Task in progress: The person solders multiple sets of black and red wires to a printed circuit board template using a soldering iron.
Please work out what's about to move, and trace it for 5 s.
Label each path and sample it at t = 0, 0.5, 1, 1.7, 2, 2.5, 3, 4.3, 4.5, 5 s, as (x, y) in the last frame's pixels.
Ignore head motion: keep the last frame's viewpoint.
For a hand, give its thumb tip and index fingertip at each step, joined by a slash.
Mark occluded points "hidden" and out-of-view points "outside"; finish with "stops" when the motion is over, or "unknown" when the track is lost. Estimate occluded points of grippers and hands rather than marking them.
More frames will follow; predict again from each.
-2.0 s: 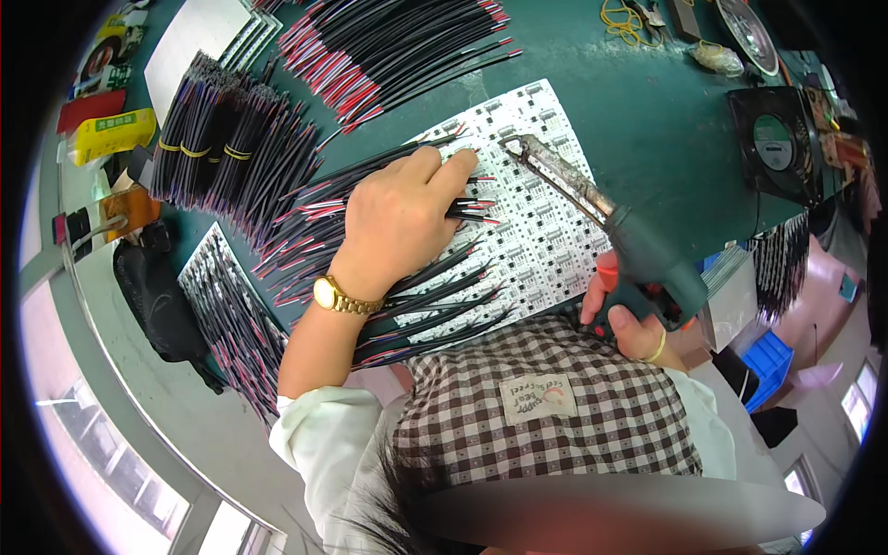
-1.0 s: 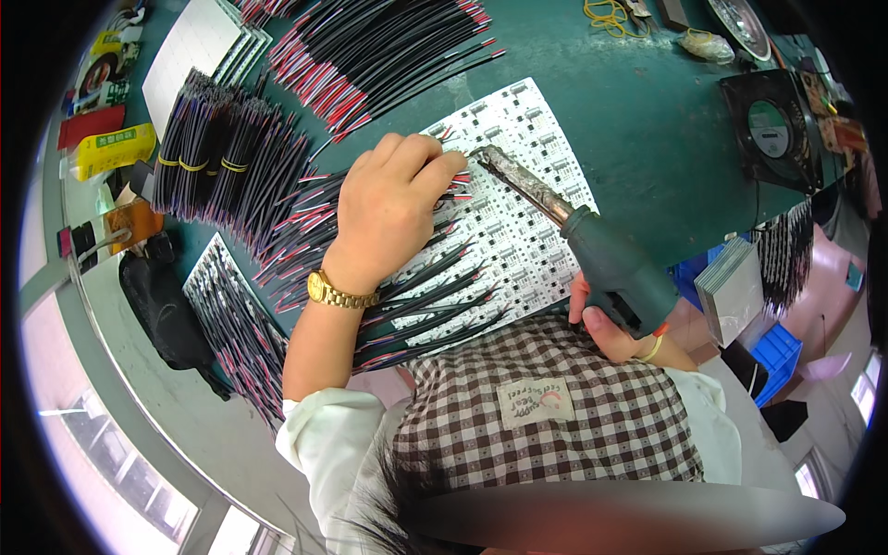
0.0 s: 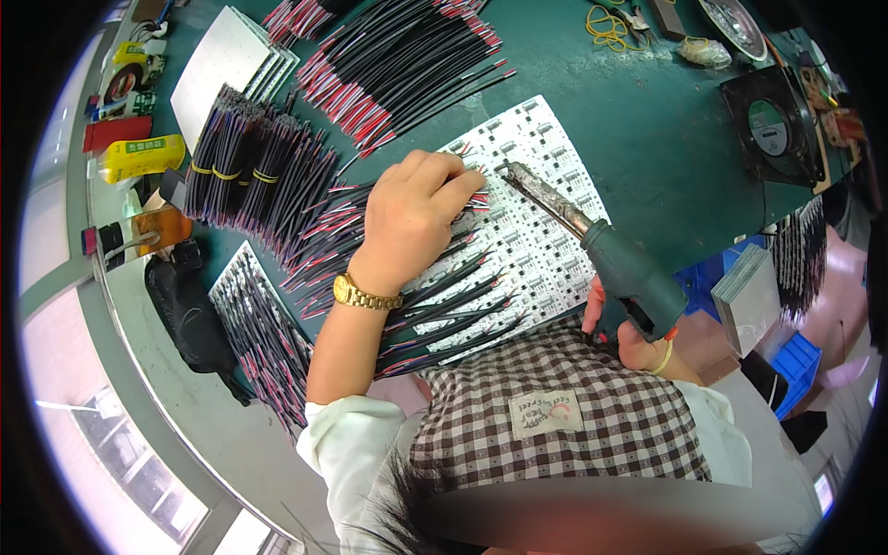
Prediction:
green soldering gun: (610, 250) (608, 251) (619, 255) (623, 255) (626, 254) (624, 252) (616, 257) (616, 262) (639, 259) (615, 270)
handful of black and red wires: (393, 218) (388, 217) (333, 218) (406, 245) (406, 240) (401, 240) (378, 235) (416, 251) (418, 250) (407, 250)
left hand: (455, 194)/(476, 181) (453, 194)/(474, 181) (383, 194)/(393, 154) (464, 222)/(486, 197) (457, 223)/(470, 200) (461, 222)/(472, 197) (461, 216)/(464, 194) (474, 221)/(478, 193) (475, 218)/(480, 193) (467, 219)/(486, 199)
right hand: (618, 334)/(590, 285) (603, 328)/(586, 303) (616, 337)/(591, 268) (617, 332)/(594, 271) (618, 332)/(594, 272) (614, 332)/(595, 265) (622, 343)/(585, 267) (622, 342)/(599, 311) (652, 339)/(606, 284) (630, 360)/(593, 301)

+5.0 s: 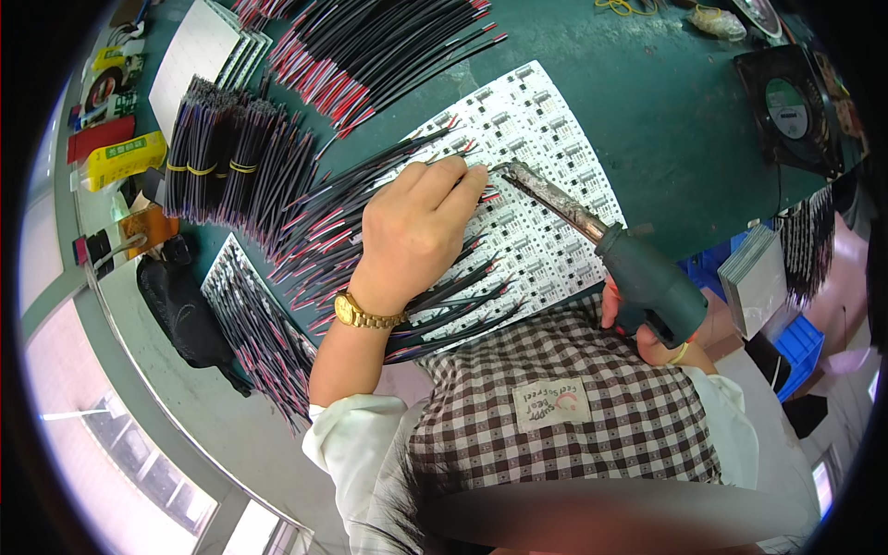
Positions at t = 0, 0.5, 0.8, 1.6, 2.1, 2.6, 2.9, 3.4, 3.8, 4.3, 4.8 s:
green soldering gun: (623, 251) (642, 256) (633, 257) (669, 256) (652, 252) (638, 268) (629, 278) (628, 278) (656, 278) (627, 276) (626, 278)
handful of black and red wires: (397, 232) (402, 228) (398, 229) (394, 226) (404, 249) (418, 258) (418, 264) (421, 264) (417, 260) (412, 255) (412, 255)
left hand: (461, 196)/(481, 174) (469, 195)/(481, 172) (451, 199)/(484, 175) (467, 197)/(485, 178) (462, 221)/(479, 186) (472, 221)/(494, 195) (475, 228)/(497, 198) (476, 224)/(496, 196) (478, 219)/(496, 196) (464, 219)/(497, 200) (478, 220)/(495, 199)
right hand: (637, 351)/(599, 282) (651, 348)/(606, 278) (648, 356)/(605, 272) (672, 344)/(623, 260) (650, 333)/(618, 266) (626, 340)/(610, 279) (621, 346)/(603, 295) (615, 344)/(603, 308) (646, 336)/(626, 292) (623, 346)/(607, 282) (626, 344)/(603, 302)

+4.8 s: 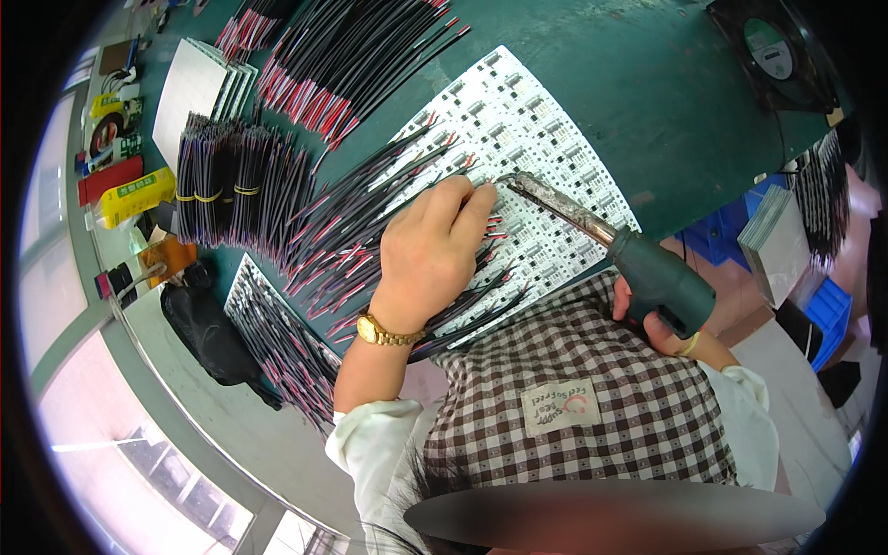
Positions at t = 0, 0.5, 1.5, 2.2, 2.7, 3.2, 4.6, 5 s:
green soldering gun: (635, 257) (645, 257) (657, 244) (646, 247) (642, 260) (638, 262) (631, 269) (645, 268)
handful of black and red wires: (411, 257) (405, 250) (359, 260) (418, 264) (422, 278) (422, 274) (430, 282) (431, 278)
left hand: (473, 215)/(486, 191) (461, 211)/(486, 192) (413, 217)/(428, 197) (470, 233)/(478, 207) (467, 240)/(482, 210) (481, 233)/(488, 213) (484, 234)/(497, 207) (484, 233)/(499, 208)
right hand: (641, 327)/(615, 284) (649, 336)/(617, 268) (658, 318)/(622, 252) (660, 322)/(618, 254) (644, 329)/(615, 266) (639, 330)/(615, 279) (629, 329)/(613, 291) (631, 329)/(622, 292)

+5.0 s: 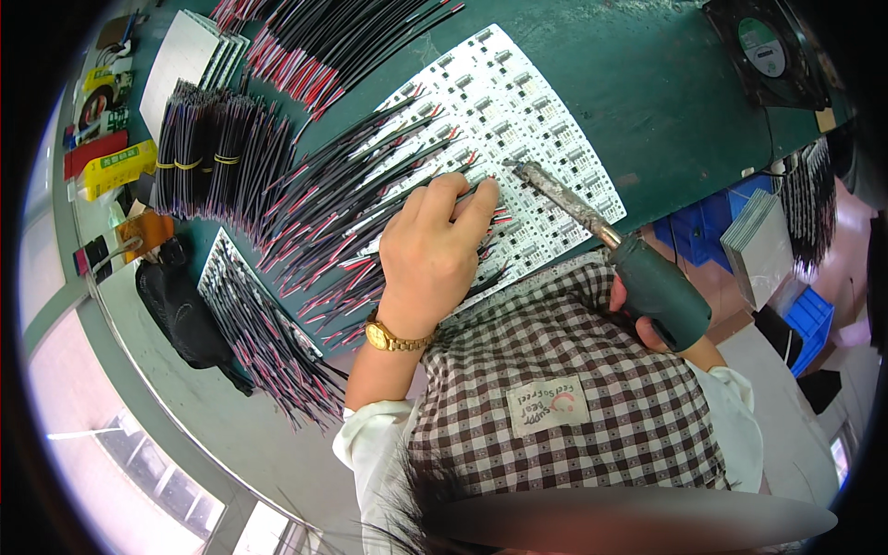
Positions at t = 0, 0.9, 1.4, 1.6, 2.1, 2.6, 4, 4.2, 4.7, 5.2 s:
green soldering gun: (635, 261) (627, 261) (642, 263) (642, 264) (632, 264) (637, 255) (641, 270) (631, 265) (640, 267) (655, 243)
left hand: (472, 212)/(489, 186) (457, 211)/(487, 189) (452, 212)/(485, 187) (458, 207)/(487, 186) (454, 207)/(484, 190) (452, 216)/(488, 188) (469, 219)/(490, 190) (457, 220)/(492, 193) (469, 208)/(494, 190) (452, 216)/(481, 188)
right hand: (618, 323)/(611, 284) (628, 325)/(617, 302) (648, 312)/(617, 282) (648, 293)/(621, 277) (633, 326)/(619, 301) (643, 325)/(613, 263) (640, 330)/(622, 289) (636, 325)/(622, 302) (640, 323)/(616, 297) (662, 321)/(622, 244)

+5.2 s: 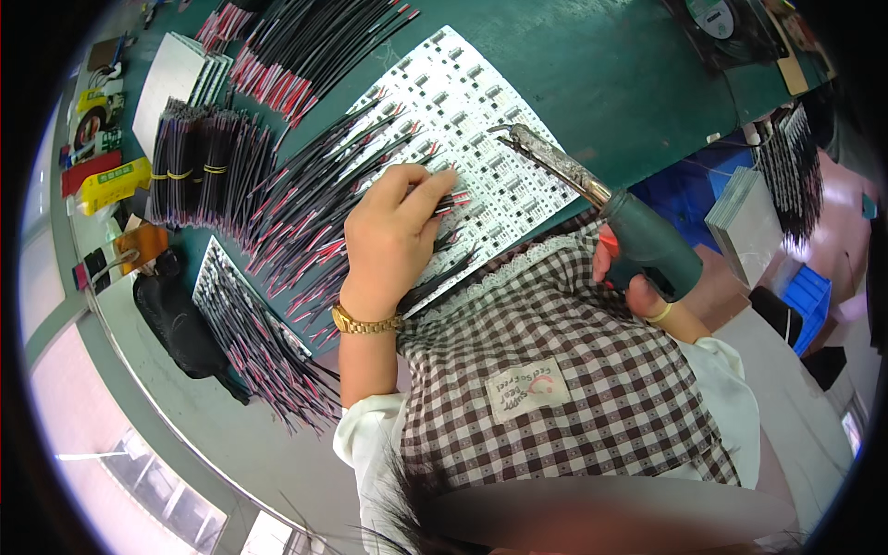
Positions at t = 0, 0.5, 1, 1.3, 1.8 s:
green soldering gun: (629, 219) (622, 218) (617, 242) (604, 245) (618, 239)
handful of black and red wires: (377, 239) (376, 251) (398, 254) stops
left hand: (425, 209)/(449, 179) (420, 218)/(426, 205) (456, 201)/(442, 202) stops
right hand: (642, 295)/(597, 225) (631, 293)/(594, 225) (628, 313)/(591, 254) (613, 311)/(593, 273) (618, 307)/(593, 262)

